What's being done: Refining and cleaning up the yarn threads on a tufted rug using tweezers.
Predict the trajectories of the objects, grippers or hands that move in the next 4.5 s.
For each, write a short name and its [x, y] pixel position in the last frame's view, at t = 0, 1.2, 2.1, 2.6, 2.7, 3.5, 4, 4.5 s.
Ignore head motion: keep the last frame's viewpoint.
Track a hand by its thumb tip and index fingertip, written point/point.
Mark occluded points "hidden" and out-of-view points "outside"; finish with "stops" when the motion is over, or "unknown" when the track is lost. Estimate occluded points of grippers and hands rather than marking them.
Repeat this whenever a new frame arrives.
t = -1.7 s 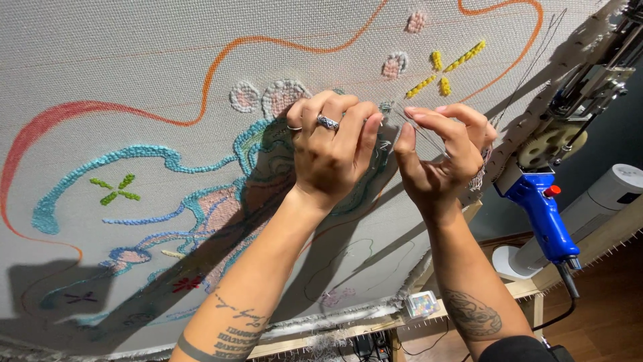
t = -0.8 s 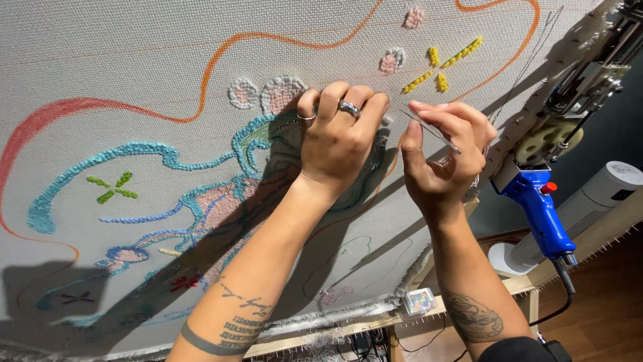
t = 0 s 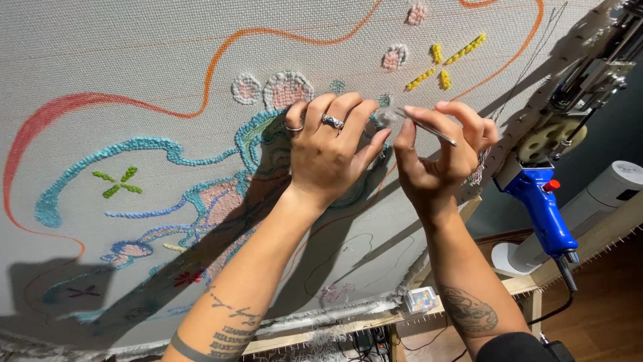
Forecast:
metal tweezers: [426, 127] [411, 131] [406, 118] [407, 123] [406, 122] [414, 134] [415, 133] [411, 141]
left hand: [388, 126]/[375, 102] [379, 129]/[370, 104] [376, 130]/[368, 107] [364, 122]/[358, 115] [360, 118]/[358, 117] [387, 166]/[375, 141] [378, 164]/[377, 166] [389, 187]/[369, 174]
right hand: [406, 117]/[412, 111] [399, 119]/[403, 115] [393, 112]/[399, 103] [394, 117]/[398, 108] [397, 114]/[399, 105] [395, 127]/[404, 118] [397, 123]/[401, 117] [391, 134]/[397, 129]

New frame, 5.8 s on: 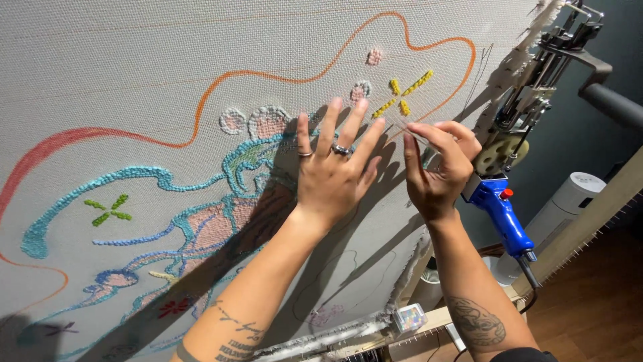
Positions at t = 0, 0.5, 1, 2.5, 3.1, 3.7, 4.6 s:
metal tweezers: [418, 138] [426, 127] [423, 131] [427, 128] [427, 125] [422, 121] [436, 140]
left hand: [378, 152]/[383, 120] [374, 150]/[386, 105] stops
right hand: [404, 133]/[412, 125] [411, 119]/[413, 115] [408, 122]/[414, 117] [412, 118]/[412, 115] [412, 114]/[413, 112] [406, 112]/[407, 108] [421, 123]/[423, 120]

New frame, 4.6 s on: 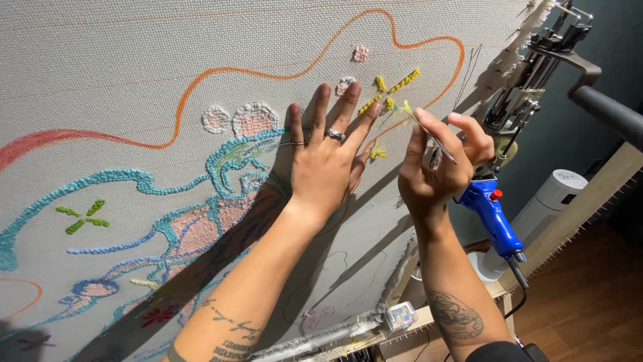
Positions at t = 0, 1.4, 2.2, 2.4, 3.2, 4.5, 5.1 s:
metal tweezers: [433, 138] [413, 119] [418, 120] [428, 129] [431, 133] [438, 132] [442, 139]
left hand: [368, 153]/[380, 105] [367, 155]/[378, 106] [365, 156]/[376, 108] [365, 155]/[376, 107] [378, 154]/[380, 111] [378, 158]/[366, 164] [369, 155]/[357, 164]
right hand: [417, 121]/[420, 117] [397, 109]/[399, 103] [403, 111]/[404, 107] [408, 117]/[412, 111] [409, 125]/[411, 123] [416, 118]/[419, 118] [420, 122]/[423, 122]

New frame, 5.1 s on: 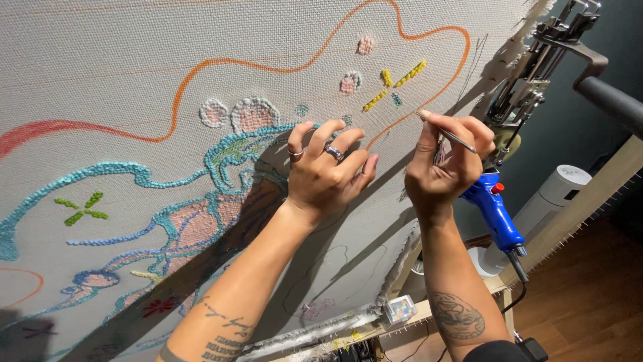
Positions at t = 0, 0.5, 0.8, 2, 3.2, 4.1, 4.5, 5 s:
metal tweezers: [447, 134] [425, 120] [437, 136] [391, 124] [381, 124] stops
left hand: [371, 150]/[359, 159] [370, 149]/[358, 159] [372, 147]/[364, 149] [355, 129]/[351, 126] [353, 131]/[344, 126] stops
right hand: [425, 116]/[427, 116] [411, 111]/[409, 109] [412, 126]/[416, 125] [379, 114]/[374, 110] [368, 115]/[365, 110] [372, 116]/[368, 116] [369, 109]/[366, 107] [373, 112]/[370, 108]

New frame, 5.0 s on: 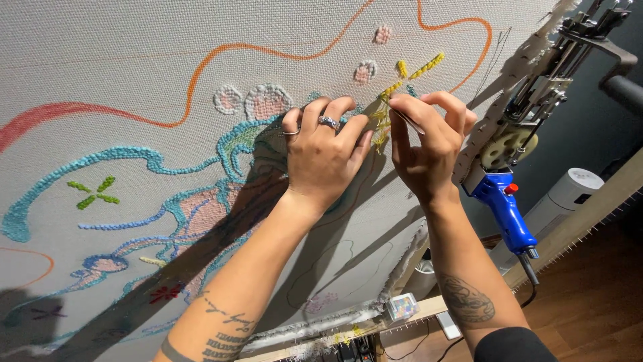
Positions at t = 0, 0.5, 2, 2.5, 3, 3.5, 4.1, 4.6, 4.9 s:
metal tweezers: [406, 117] [417, 129] [402, 114] [402, 118] [414, 121] [417, 136] [418, 119] [409, 109] [422, 132]
right hand: [392, 105]/[390, 101] [399, 116]/[398, 111] [393, 101]/[387, 101] [389, 103]/[386, 103] [400, 106]/[396, 108] [399, 119]/[397, 123] [404, 104]/[399, 108] [398, 93]/[392, 95] [401, 111]/[398, 115]

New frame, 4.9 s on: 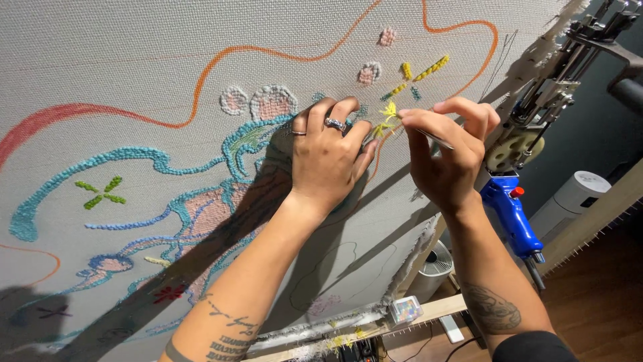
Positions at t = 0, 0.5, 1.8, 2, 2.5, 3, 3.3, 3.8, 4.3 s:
metal tweezers: [426, 133] [418, 112] [422, 107] [432, 124] [436, 111] [447, 128] [443, 105] [461, 117] [443, 104]
left hand: [374, 137]/[363, 130] [371, 140]/[362, 133] [376, 139]/[369, 129] [389, 131]/[380, 116] [409, 139]/[392, 131] [403, 114]/[395, 101] [406, 108]/[397, 88] [408, 111]/[395, 84] [405, 114]/[397, 85]
right hand: [405, 112]/[402, 116] [405, 96]/[399, 98] [410, 93]/[404, 93] [412, 109]/[410, 113] [416, 94]/[413, 93] [419, 111]/[417, 118] [425, 93]/[422, 89] [436, 102]/[433, 100] [427, 92]/[423, 89]

